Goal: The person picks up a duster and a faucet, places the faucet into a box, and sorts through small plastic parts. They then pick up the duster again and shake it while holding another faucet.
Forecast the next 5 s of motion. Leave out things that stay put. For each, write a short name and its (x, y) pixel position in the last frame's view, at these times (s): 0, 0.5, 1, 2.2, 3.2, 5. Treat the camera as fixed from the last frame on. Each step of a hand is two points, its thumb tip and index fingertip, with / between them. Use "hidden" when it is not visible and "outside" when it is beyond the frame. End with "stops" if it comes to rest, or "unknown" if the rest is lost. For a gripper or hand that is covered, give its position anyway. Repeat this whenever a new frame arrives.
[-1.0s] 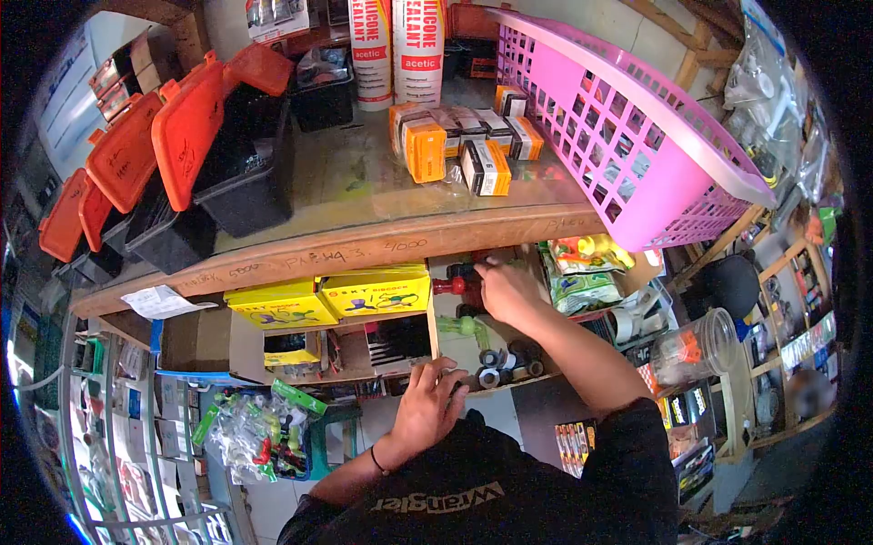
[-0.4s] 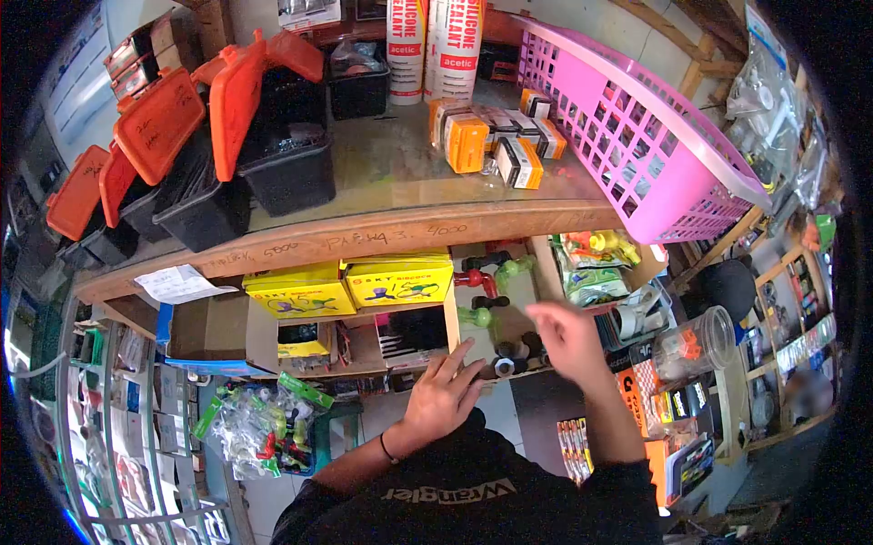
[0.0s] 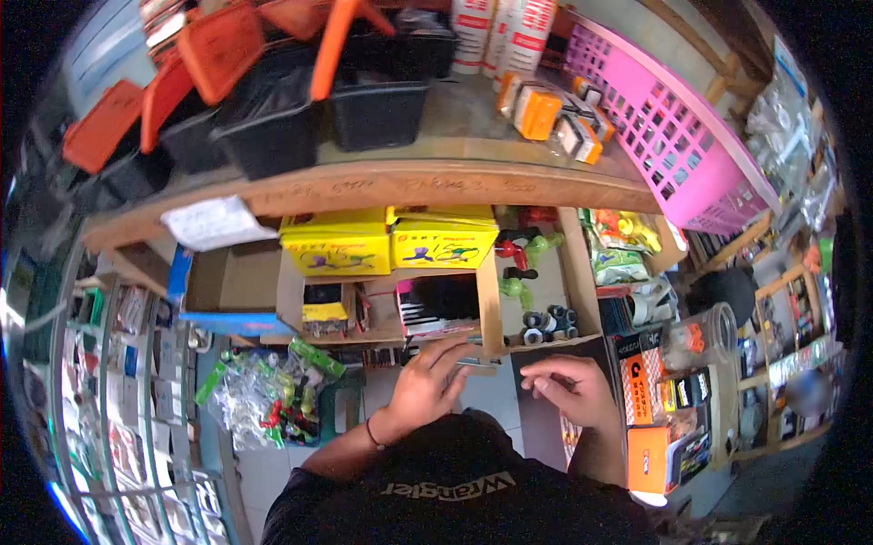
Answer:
red and black plastic faucet: (277, 413) (277, 413) (277, 413) (313, 430) (460, 425) (478, 370)
black feather duster: (445, 297) (445, 297) (445, 297) (445, 297) (445, 297) (548, 425)
left hand: (466, 371)/(468, 349) (358, 472)/(354, 464) (291, 464)/(285, 458) (297, 451)/(286, 425) (455, 422)/(467, 406) (457, 396)/(496, 364)
right hand: (536, 383)/(526, 371) (422, 467)/(411, 463) (348, 488)/(343, 482) (316, 444)/(319, 436) (520, 314)/(522, 299) (608, 411)/(614, 414)

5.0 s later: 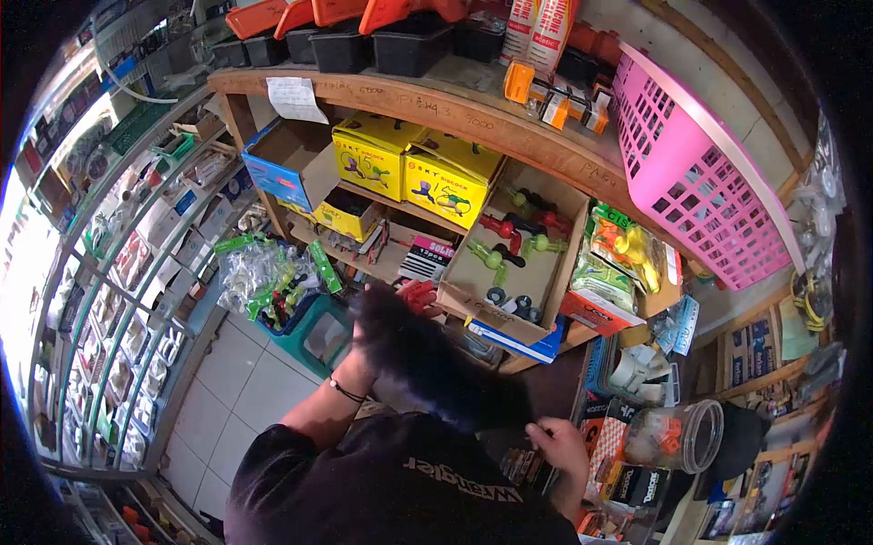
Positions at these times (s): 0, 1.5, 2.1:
black feather duster: (436, 365) (451, 375) (441, 397)
right hand: (524, 429)/(531, 441) (545, 439)/(551, 454) (551, 442)/(554, 456)

